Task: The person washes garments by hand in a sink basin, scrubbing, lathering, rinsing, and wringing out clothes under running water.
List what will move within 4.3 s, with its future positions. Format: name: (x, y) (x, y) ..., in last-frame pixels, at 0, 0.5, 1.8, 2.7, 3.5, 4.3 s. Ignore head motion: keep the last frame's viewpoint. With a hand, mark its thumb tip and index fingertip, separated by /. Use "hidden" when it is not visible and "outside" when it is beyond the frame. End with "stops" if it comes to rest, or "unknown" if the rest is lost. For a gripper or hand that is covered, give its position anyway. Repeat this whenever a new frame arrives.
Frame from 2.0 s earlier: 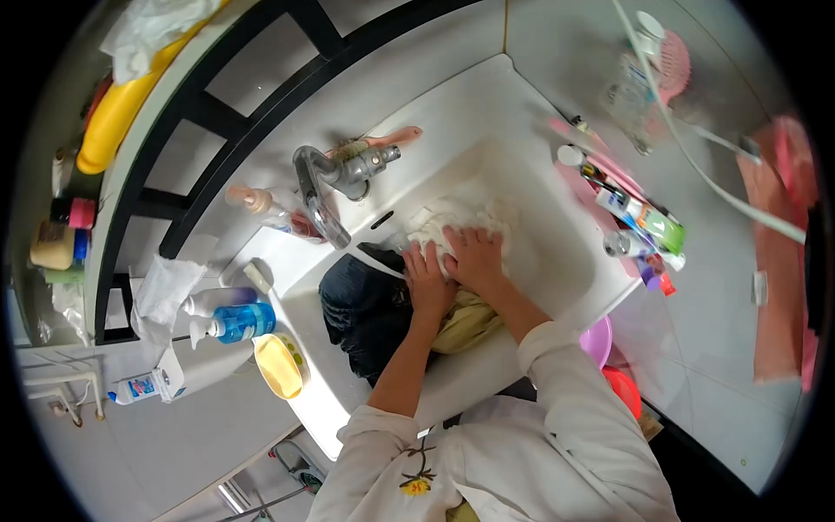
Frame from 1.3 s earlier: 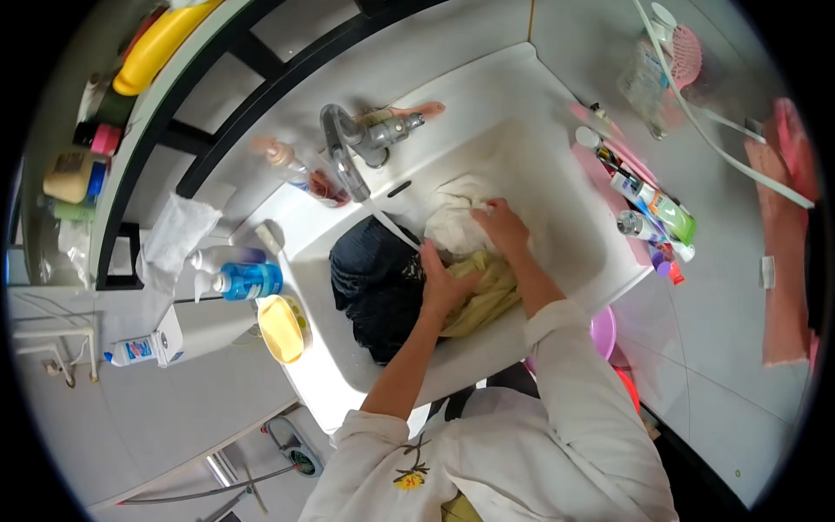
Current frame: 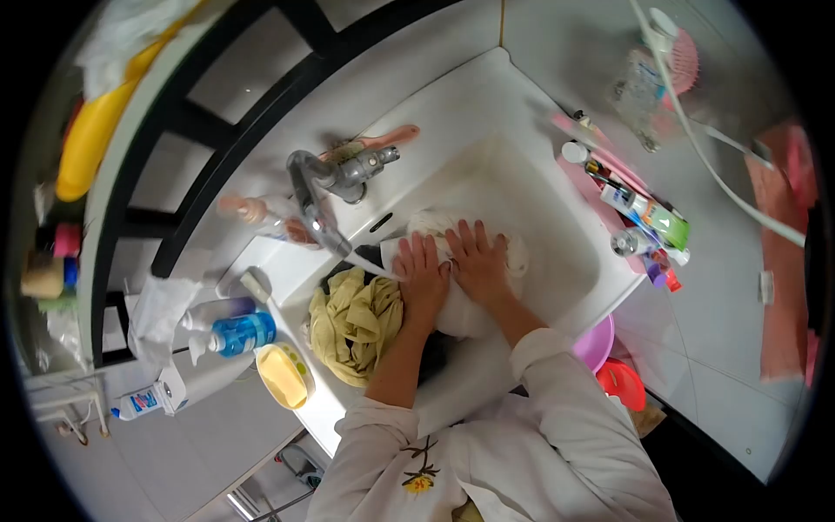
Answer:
white garment: (457, 268) (455, 258) (461, 261) (446, 246) (463, 270) (449, 270)
left hand: (446, 264)/(427, 237) (435, 247)/(426, 231) (419, 228)/(415, 233) (450, 269)/(427, 247) (427, 251)/(413, 243) (414, 258)/(419, 246)
right hand: (455, 260)/(453, 232) (446, 243)/(443, 227) (453, 239)/(455, 221) (464, 259)/(466, 233) (461, 250)/(463, 219) (453, 291)/(436, 277)

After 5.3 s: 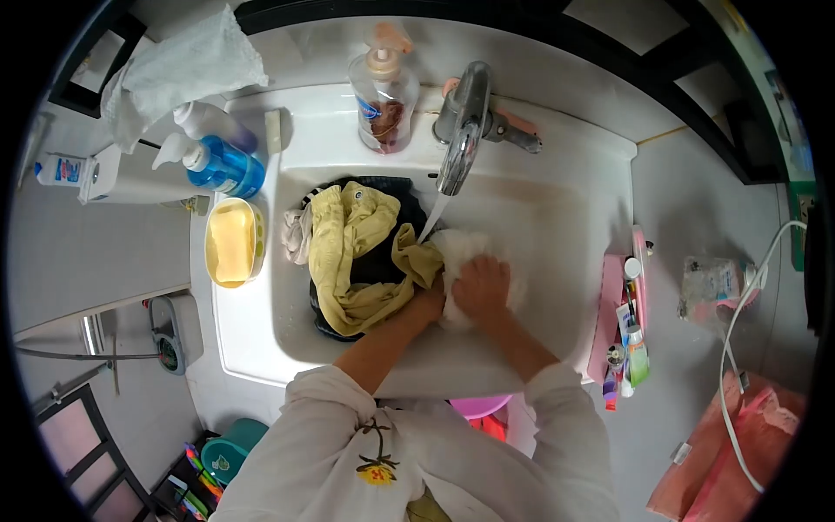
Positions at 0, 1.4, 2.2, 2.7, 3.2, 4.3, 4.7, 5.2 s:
white garment: (470, 268) (474, 276) (444, 270) (460, 248) (466, 254) (479, 280) (508, 300) (511, 293)
left hand: (452, 309)/(446, 266) (476, 237)/(472, 235) (409, 237)/(428, 235) (542, 294)/(541, 286) (461, 251)/(462, 210) (439, 253)/(439, 242) (490, 228)/(499, 206) (433, 203)/(454, 170)
right hand: (460, 277)/(466, 270) (487, 238)/(491, 236) (497, 280)/(500, 275) (513, 284)/(508, 283) (471, 245)/(496, 223) (521, 261)/(527, 252) (555, 285)/(555, 272) (567, 289)/(563, 275)

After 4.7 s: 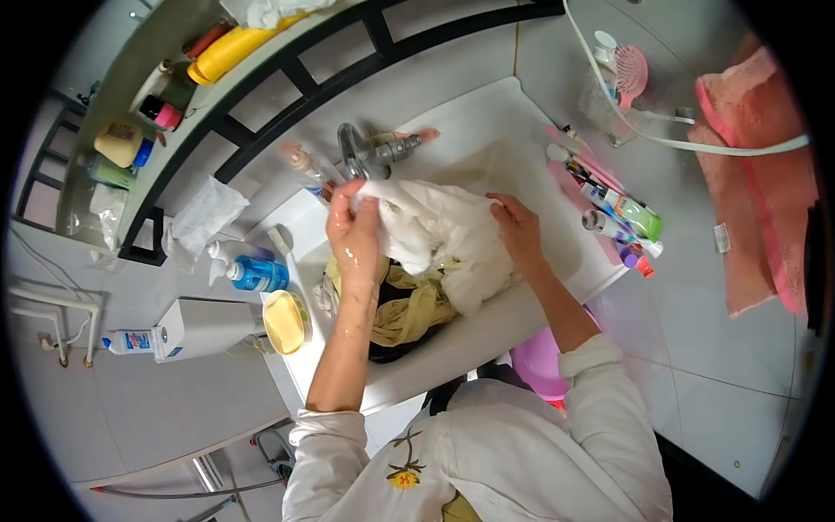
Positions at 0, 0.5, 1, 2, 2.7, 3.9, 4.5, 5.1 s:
white garment: (446, 235) (451, 231) (472, 257) (465, 270) (465, 268) (461, 260) (486, 257) (471, 247)
left hand: (369, 194)/(366, 182) (342, 205)/(340, 184) (457, 240)/(450, 221) (412, 239)/(414, 252) (427, 264)/(419, 254) (425, 250)/(426, 242) (455, 252)/(447, 247) (398, 242)/(393, 235)
right hand: (494, 209)/(491, 202) (514, 207)/(508, 201) (463, 234)/(465, 219) (482, 213)/(491, 213) (473, 227)/(488, 210) (484, 243)/(488, 234) (423, 255)/(426, 248) (411, 233)/(404, 237)

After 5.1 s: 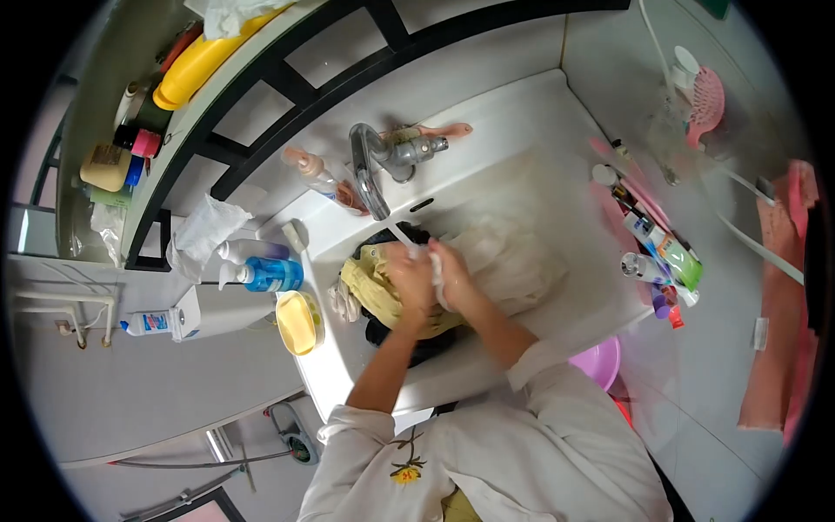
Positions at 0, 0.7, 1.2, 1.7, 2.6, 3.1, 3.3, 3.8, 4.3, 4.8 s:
white garment: (496, 264) (478, 279) (432, 283) (451, 323) (385, 218) (492, 258) (498, 238) (495, 249) (376, 257) (446, 265)
left hand: (417, 254)/(413, 245) (423, 278)/(424, 267) (306, 229)/(318, 215) (429, 299)/(415, 259) (206, 278)/(208, 233) (491, 300)/(478, 242) (489, 287)/(479, 231) (486, 291)/(476, 241) (450, 281)/(352, 215) (444, 280)/(423, 242)
right hand: (433, 241)/(426, 244) (517, 245)/(514, 228) (513, 198)/(531, 190) (439, 258)/(455, 261) (492, 217)/(503, 197) (527, 266)/(531, 256) (520, 250)/(527, 245) (528, 260)/(527, 242) (388, 274)/(357, 232) (470, 278)/(463, 238)

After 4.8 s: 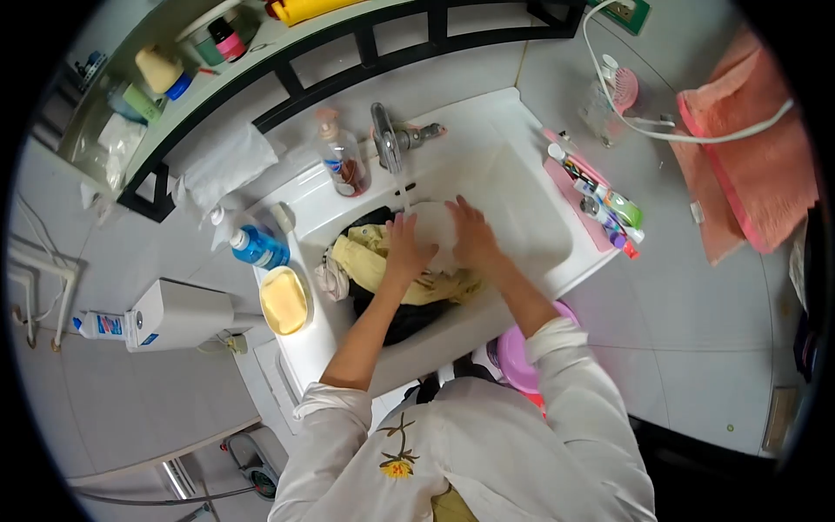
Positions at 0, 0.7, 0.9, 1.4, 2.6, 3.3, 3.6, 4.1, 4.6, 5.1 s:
white garment: (434, 232) (448, 218) (443, 211) (443, 194) (457, 225) (452, 238) (440, 251) (451, 243) (452, 234) (453, 248)
left hand: (432, 247)/(413, 214) (439, 213)/(432, 202) (442, 222)/(424, 203) (457, 228)/(438, 196) (445, 224)/(435, 202) (431, 229)/(432, 228) (410, 234)/(400, 227) (425, 227)/(420, 222) (449, 243)/(442, 237) (438, 225)/(433, 228)
right hand: (456, 242)/(450, 206) (446, 227)/(441, 206) (452, 228)/(451, 201) (458, 186)/(460, 153) (450, 210)/(449, 195) (460, 230)/(465, 204) (436, 247)/(440, 225) (443, 215)/(446, 213) (462, 237)/(461, 235) (438, 223)/(443, 225)

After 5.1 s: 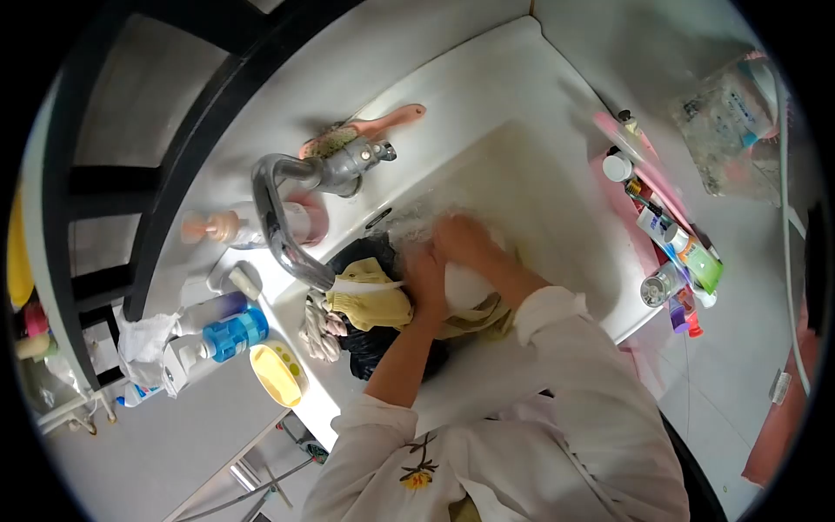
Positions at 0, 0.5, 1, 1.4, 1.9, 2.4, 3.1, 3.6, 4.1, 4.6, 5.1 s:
white garment: (459, 274) (460, 278) (461, 281) (462, 271) (458, 265) (436, 289) (416, 329) (417, 306) (457, 250) (458, 235) (439, 336)
left hand: (435, 248)/(430, 248) (447, 238)/(428, 235) (452, 299)/(443, 286) (434, 242)/(430, 238) (408, 244)/(419, 244) (396, 295)/(408, 280) (333, 326)/(348, 317) (357, 308)/(329, 300) (455, 287)/(430, 238) (447, 259)/(429, 224) (448, 319)/(401, 280)
right hand: (437, 239)/(445, 238) (469, 288)/(477, 284) (455, 285)/(455, 273) (441, 227)/(446, 222) (455, 331)/(440, 282) (454, 340)/(457, 288) (493, 307)/(487, 271) (478, 280)/(490, 213) (463, 281)/(455, 237) (455, 246)/(447, 220) (435, 400)/(411, 343)

